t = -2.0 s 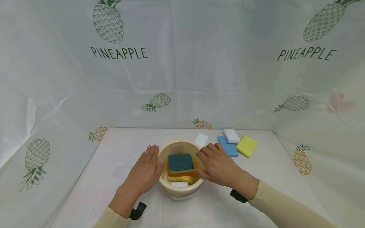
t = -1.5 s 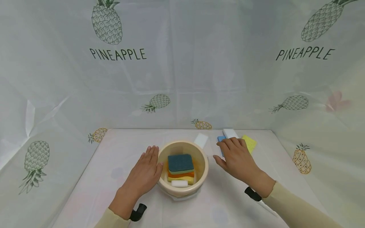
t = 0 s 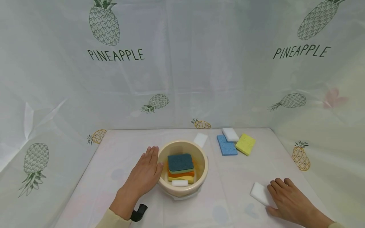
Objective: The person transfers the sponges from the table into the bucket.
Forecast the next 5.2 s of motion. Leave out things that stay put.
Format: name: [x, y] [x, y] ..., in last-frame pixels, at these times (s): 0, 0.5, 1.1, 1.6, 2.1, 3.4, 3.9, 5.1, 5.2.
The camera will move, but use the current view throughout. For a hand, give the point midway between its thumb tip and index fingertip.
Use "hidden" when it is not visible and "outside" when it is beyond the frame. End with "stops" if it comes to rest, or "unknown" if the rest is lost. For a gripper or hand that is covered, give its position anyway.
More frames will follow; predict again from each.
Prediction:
white sponge: [262, 195] [260, 187] [242, 173] [229, 160] [215, 142] [178, 157] [178, 160] stops
right hand: [271, 204] [268, 195] [253, 177] [238, 164] [223, 146] [182, 159] [181, 160] [224, 132] [228, 133]

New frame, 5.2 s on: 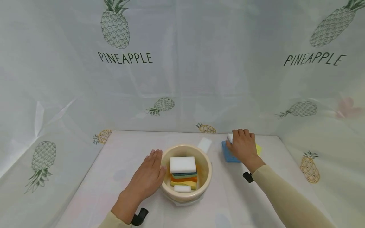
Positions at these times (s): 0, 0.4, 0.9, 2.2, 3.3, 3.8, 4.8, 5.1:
white sponge: [231, 137] [231, 137] [235, 139] [232, 138] [218, 142] [215, 142] [190, 155] [184, 163]
right hand: [234, 139] [244, 144] [241, 146] [237, 147] [227, 145] [224, 144] [200, 158] [191, 168]

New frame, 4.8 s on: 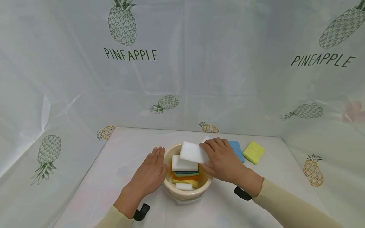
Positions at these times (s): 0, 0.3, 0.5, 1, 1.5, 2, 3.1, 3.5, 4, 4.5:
white sponge: [193, 153] [187, 162] [185, 165] [184, 182] stops
white sponge: [206, 139] [206, 139] [206, 139] [206, 139] [206, 139] [206, 139] [207, 144] [208, 144] [216, 144] [215, 144]
right hand: [203, 156] [194, 166] [192, 169] [192, 173] [195, 167] [214, 142] [213, 152] [213, 151] [228, 150] [222, 150]

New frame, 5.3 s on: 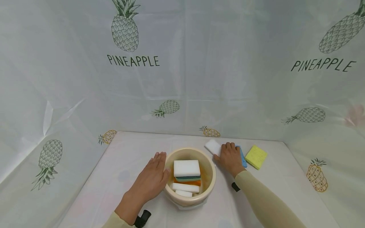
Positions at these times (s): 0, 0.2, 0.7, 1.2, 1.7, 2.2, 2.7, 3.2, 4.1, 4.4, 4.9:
white sponge: [214, 148] [214, 147] [215, 146] [212, 143] [193, 160] [188, 169] [189, 179] [189, 183] stops
right hand: [222, 156] [221, 156] [223, 153] [221, 148] [201, 163] [195, 171] [196, 180] [196, 185] [199, 186] [202, 174] [212, 157]

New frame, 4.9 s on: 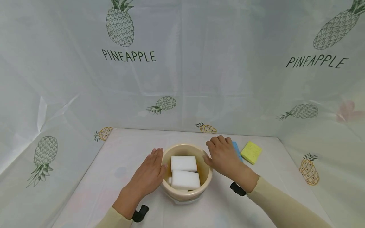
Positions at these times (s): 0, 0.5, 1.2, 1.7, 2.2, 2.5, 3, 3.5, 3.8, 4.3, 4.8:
blue sponge: [236, 149] [236, 149] [236, 149] [232, 150] [232, 151] [233, 151] [231, 151] [227, 149] [224, 149] [221, 149] [219, 148]
right hand: [208, 152] [225, 145] [236, 153] [234, 159] [237, 162] [235, 162] [235, 161] [234, 157] [233, 154] [231, 154] [228, 153]

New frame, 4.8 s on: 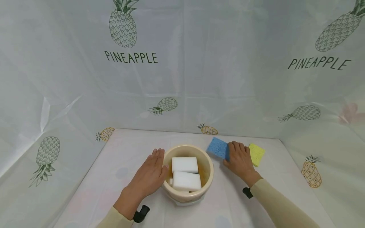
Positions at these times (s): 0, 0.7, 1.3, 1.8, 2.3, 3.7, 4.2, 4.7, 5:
blue sponge: [221, 149] [216, 143] [193, 156] [186, 167] stops
right hand: [229, 154] [225, 147] [202, 159] [192, 169] [194, 171] [222, 141] [238, 145] [242, 153] [243, 154]

